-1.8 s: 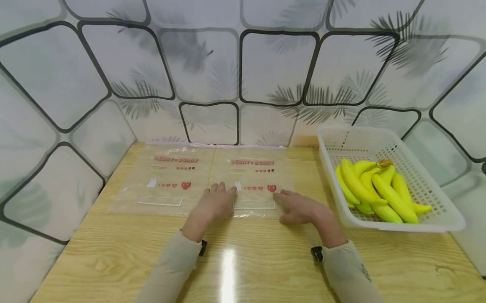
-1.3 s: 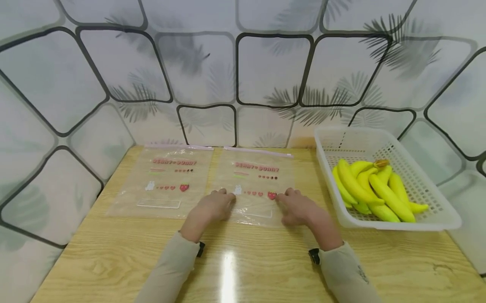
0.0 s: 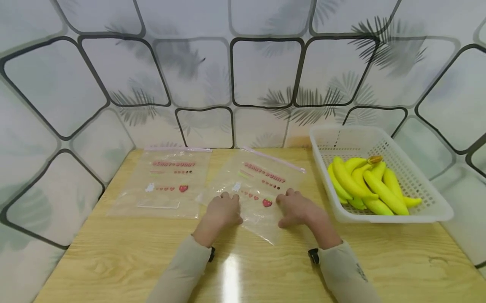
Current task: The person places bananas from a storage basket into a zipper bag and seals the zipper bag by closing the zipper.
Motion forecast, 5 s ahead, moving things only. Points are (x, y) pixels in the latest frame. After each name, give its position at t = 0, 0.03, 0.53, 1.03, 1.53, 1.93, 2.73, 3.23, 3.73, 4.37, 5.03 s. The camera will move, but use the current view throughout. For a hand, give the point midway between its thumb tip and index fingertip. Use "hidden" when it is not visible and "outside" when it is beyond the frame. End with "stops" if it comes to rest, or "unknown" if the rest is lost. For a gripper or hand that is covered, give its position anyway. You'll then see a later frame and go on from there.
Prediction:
left hand: (238, 211) (237, 211) (244, 214) (243, 215) (244, 219) (244, 222) (242, 220) (245, 221) (239, 213) (230, 207) (227, 210)

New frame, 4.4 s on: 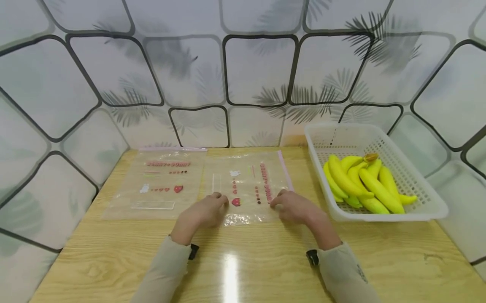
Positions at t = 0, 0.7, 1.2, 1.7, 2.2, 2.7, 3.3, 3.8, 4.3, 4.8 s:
left hand: (225, 207) (222, 210) (219, 206) (220, 206) (223, 200) (269, 184) (284, 188) (281, 190) (280, 191) (274, 195)
right hand: (276, 209) (271, 211) (271, 210) (270, 207) (274, 196) (296, 189) (301, 194) (295, 192) (285, 183) (278, 184)

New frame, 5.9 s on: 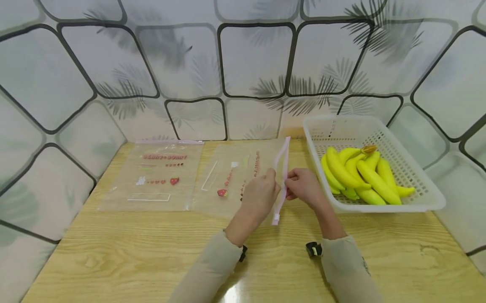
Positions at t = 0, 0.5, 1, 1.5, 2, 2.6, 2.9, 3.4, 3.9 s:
clear zipper bag with pink zip: (241, 179) (242, 177) (239, 179) (237, 181) (236, 181) (221, 181) (219, 184) stops
left hand: (273, 183) (279, 182) (283, 183) (282, 181) (280, 180) (253, 173) (253, 178) (250, 175) (236, 178)
right hand: (285, 182) (287, 180) (286, 181) (281, 183) (279, 184) (265, 184) (261, 185) stops

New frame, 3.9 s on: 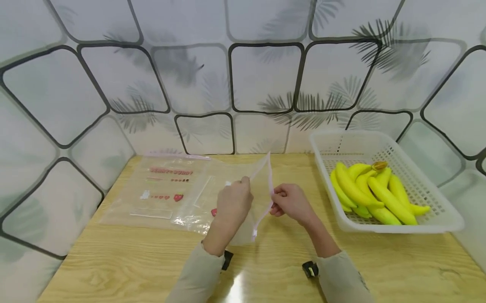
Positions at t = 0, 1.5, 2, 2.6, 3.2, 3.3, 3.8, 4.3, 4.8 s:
clear zipper bag with pink zip: (226, 200) (235, 194) (232, 194) (231, 195) (229, 195) (230, 195) (230, 195) (228, 193) (224, 192)
yellow banana: (353, 191) (353, 191) (353, 191) (353, 191) (353, 191) (353, 191) (353, 188) (345, 164) (290, 171)
left hand: (245, 192) (236, 170) (241, 176) (239, 173) (238, 174) (239, 175) (239, 176) (238, 174) (235, 172)
right hand: (270, 195) (271, 192) (271, 191) (276, 185) (351, 177) (356, 182) (352, 198) (343, 169) (306, 185)

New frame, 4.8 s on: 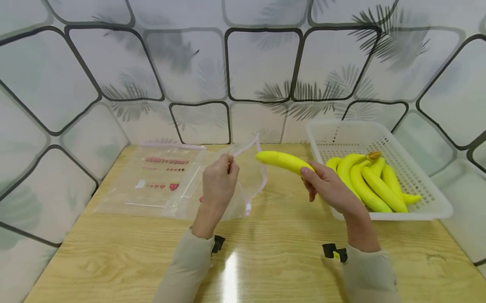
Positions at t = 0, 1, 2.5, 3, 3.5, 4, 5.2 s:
yellow banana: (287, 161) (279, 173) (243, 179) (242, 178) (237, 170) (234, 174) (191, 198)
right hand: (302, 175) (286, 177) (271, 181) (269, 180) (260, 170) stops

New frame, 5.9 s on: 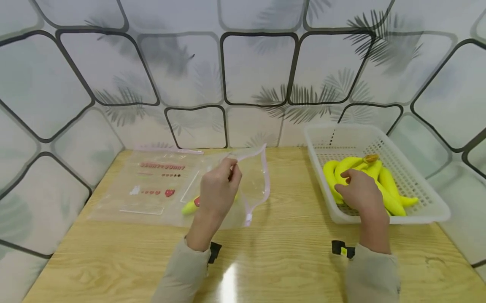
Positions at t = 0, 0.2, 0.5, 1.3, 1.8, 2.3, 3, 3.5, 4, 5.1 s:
yellow banana: (194, 205) (196, 205) (194, 204) (194, 205) (191, 206) (191, 207) (188, 207) (186, 209) (183, 209) (181, 209)
yellow banana: (387, 199) (387, 199) (387, 199) (387, 199) (385, 176) (387, 179) (374, 159) (341, 159) (311, 165) (269, 191)
left hand: (236, 166) (235, 165) (233, 163) (233, 161) (228, 161) (230, 163) (227, 163) (225, 163) (221, 163) (221, 163)
right hand: (337, 180) (337, 188) (336, 186) (344, 184) (389, 180) (395, 186) (384, 161) (343, 159) (317, 164) (281, 180)

